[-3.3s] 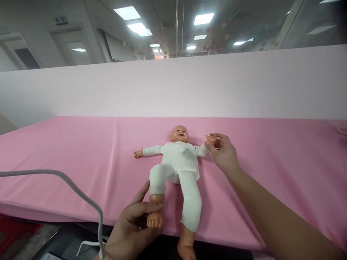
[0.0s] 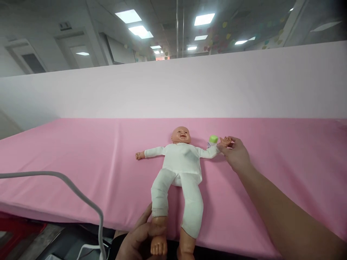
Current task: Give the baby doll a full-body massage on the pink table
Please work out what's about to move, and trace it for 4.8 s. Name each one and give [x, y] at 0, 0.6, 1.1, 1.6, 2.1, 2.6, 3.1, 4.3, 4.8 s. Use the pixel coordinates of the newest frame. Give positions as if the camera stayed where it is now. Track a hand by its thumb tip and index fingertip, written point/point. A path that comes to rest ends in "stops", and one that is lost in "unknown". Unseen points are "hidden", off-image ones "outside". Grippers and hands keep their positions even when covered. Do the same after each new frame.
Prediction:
left hand: [163, 253]/[162, 230] [179, 205]/[184, 189] outside/[164, 242] outside/[164, 250] [179, 209]/[179, 196] [171, 232]/[171, 214] outside/[164, 246] [141, 163]/[136, 162] [148, 147]/[146, 148]
right hand: [218, 147]/[225, 139] [192, 162]/[184, 158] [221, 145]/[228, 141] [219, 148]/[226, 144] [194, 160]/[189, 154] [200, 153]/[200, 146] [225, 152]/[227, 154] unknown

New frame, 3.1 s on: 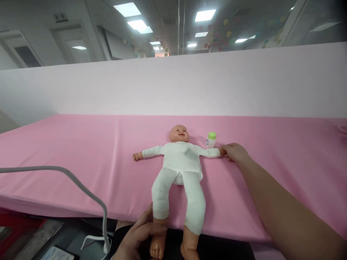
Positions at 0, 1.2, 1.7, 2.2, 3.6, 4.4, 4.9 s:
left hand: outside/[164, 232] [141, 158]/[136, 157] [149, 143]/[147, 144] [179, 152]/[183, 152] [158, 139]/[157, 135] [177, 153]/[180, 145] [149, 142]/[149, 143]

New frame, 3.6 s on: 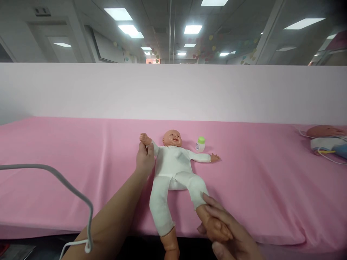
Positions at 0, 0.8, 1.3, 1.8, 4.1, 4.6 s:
left hand: [151, 145]/[150, 141] [170, 159]/[172, 151] [141, 149]/[141, 149] [151, 145]/[150, 142] [175, 159]/[174, 151] [140, 146]/[141, 148]

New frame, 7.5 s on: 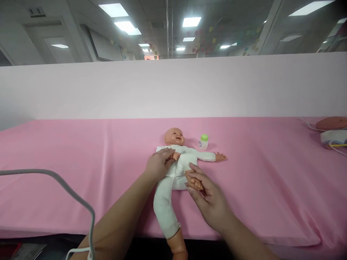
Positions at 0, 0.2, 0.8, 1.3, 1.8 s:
left hand: [173, 158]/[177, 152] [166, 152]/[168, 146] [140, 147]/[136, 149] [157, 148]/[155, 140] [168, 154]/[171, 148]
right hand: [190, 189]/[186, 176] [193, 195]/[190, 180] unknown

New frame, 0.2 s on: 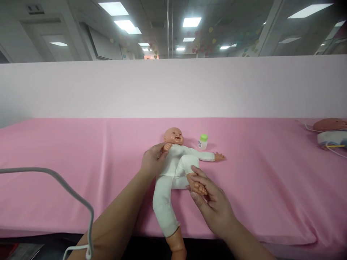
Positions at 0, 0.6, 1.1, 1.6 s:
left hand: [166, 151]/[168, 146] [139, 146]/[135, 148] [156, 147]/[155, 140] [168, 153]/[171, 148]

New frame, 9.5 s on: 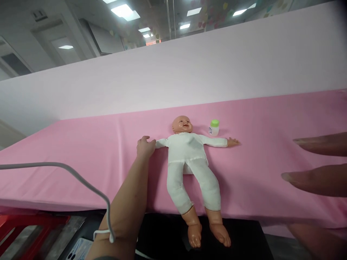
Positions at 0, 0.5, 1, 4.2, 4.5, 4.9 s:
baby doll in white outfit: [187, 157] [187, 158] [187, 158] [180, 157] [181, 158] [182, 157]
left hand: [155, 141]/[149, 138] [154, 142]/[149, 138] [159, 140]/[156, 135] unknown

